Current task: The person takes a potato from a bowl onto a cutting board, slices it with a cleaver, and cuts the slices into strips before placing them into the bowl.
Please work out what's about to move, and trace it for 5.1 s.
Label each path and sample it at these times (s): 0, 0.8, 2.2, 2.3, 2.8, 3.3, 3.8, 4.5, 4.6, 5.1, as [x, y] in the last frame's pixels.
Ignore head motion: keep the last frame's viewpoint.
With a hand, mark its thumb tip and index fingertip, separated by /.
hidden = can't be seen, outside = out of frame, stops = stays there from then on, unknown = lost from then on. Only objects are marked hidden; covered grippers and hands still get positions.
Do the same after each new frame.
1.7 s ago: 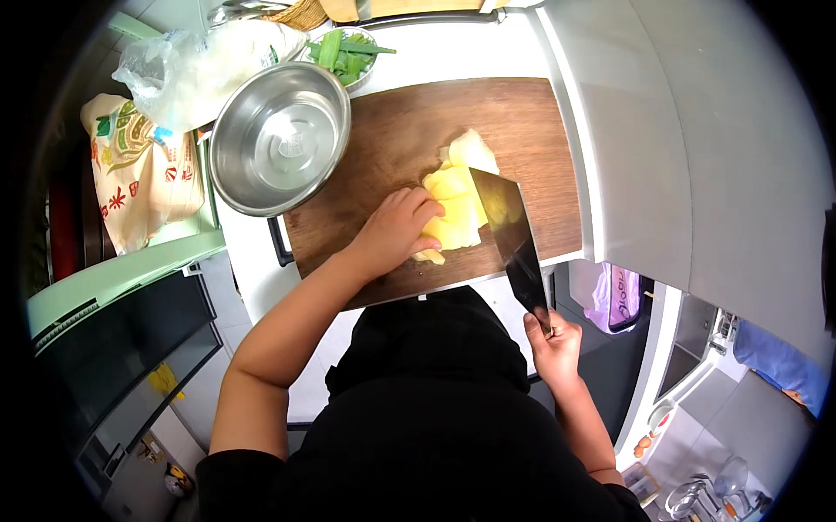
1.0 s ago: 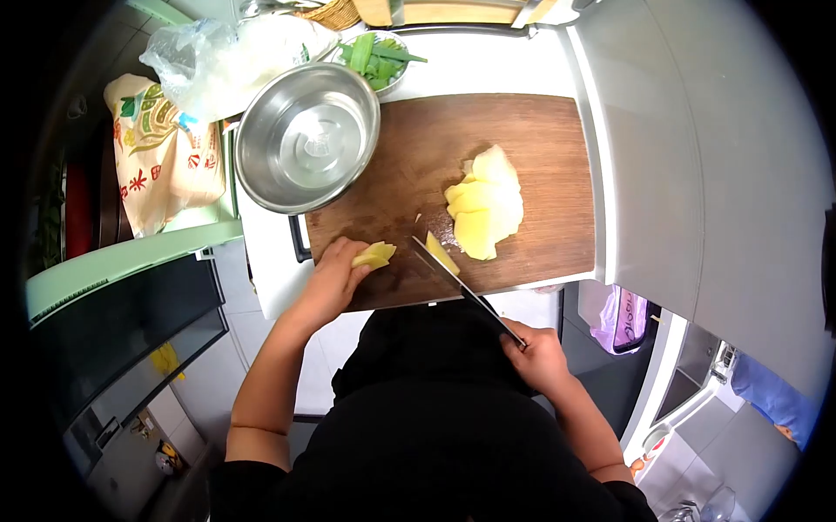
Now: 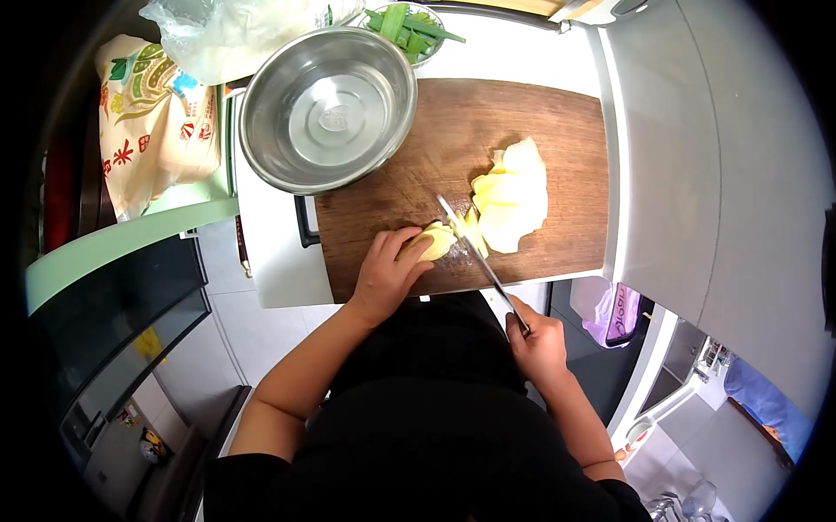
steel cleaver: [475, 253] [453, 238] [437, 256] [440, 255] [431, 248] [435, 252] [439, 240] [431, 233] [430, 245] [415, 243]
left hand: [430, 265]/[428, 239] [426, 264]/[426, 243] [419, 258]/[414, 250] [419, 259]/[416, 251] [418, 262]/[418, 249] [418, 263]/[418, 248] [421, 261]/[418, 252] [419, 264]/[418, 250] [416, 266]/[414, 253] [414, 265]/[412, 256]
right hand: [508, 319]/[507, 296] [493, 307]/[489, 276] [499, 320]/[492, 289] [499, 322]/[493, 289] [494, 308]/[482, 277] [494, 313]/[486, 281] [493, 302]/[487, 269] [488, 292]/[478, 265] [490, 304]/[482, 274] [485, 293]/[471, 265]

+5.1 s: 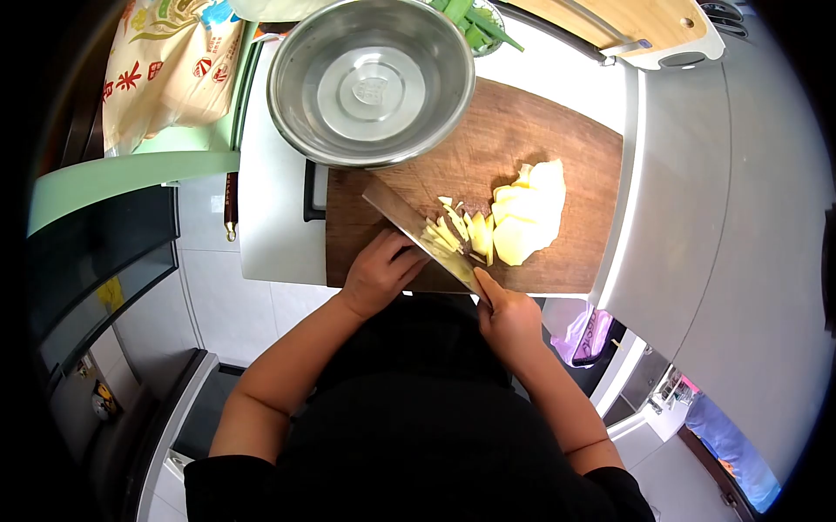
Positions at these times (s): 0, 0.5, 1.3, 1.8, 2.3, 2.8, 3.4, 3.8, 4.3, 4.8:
right hand: [486, 300]/[478, 270] [489, 313]/[482, 284] [484, 309]/[477, 282] [488, 313]/[479, 285] [484, 302]/[479, 269] [485, 307]/[481, 278] [481, 300]/[474, 275] [487, 314]/[480, 287] [483, 311]/[475, 285] [480, 302]/[473, 274]

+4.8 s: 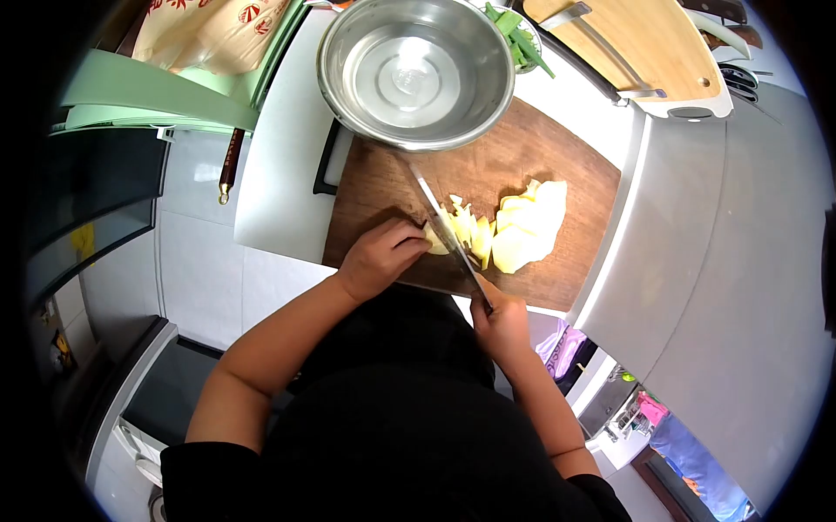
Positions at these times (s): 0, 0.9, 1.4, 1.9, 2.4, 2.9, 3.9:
steel cleaver: [445, 228] [441, 237] [446, 230] [423, 230] [434, 237] [442, 239] [419, 235]

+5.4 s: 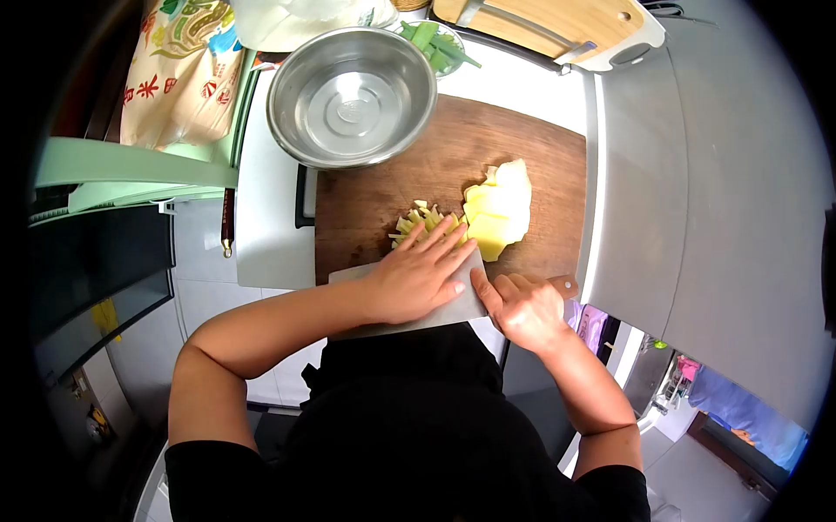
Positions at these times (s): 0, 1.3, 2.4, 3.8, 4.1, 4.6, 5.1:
steel cleaver: [418, 298] [470, 282] [473, 188] [565, 215] [525, 219] [474, 243] [439, 244]
small stack of potato slices: [426, 230] [426, 250] hidden [358, 95] stops
small potato wedge: hidden hidden hidden [421, 227] [414, 230] [413, 243] [417, 241]
left hand: [457, 285]/[469, 242] [430, 272]/[440, 227] [493, 146]/[482, 124] [411, 236]/[423, 219] [391, 237]/[398, 230] [406, 254]/[409, 241] [399, 251]/[408, 242]
right hand: [496, 297]/[475, 270] [478, 349]/[480, 356] [462, 284]/[455, 285] [548, 296]/[541, 296] [523, 298]/[518, 301] [504, 311]/[501, 298] [482, 309]/[477, 289]

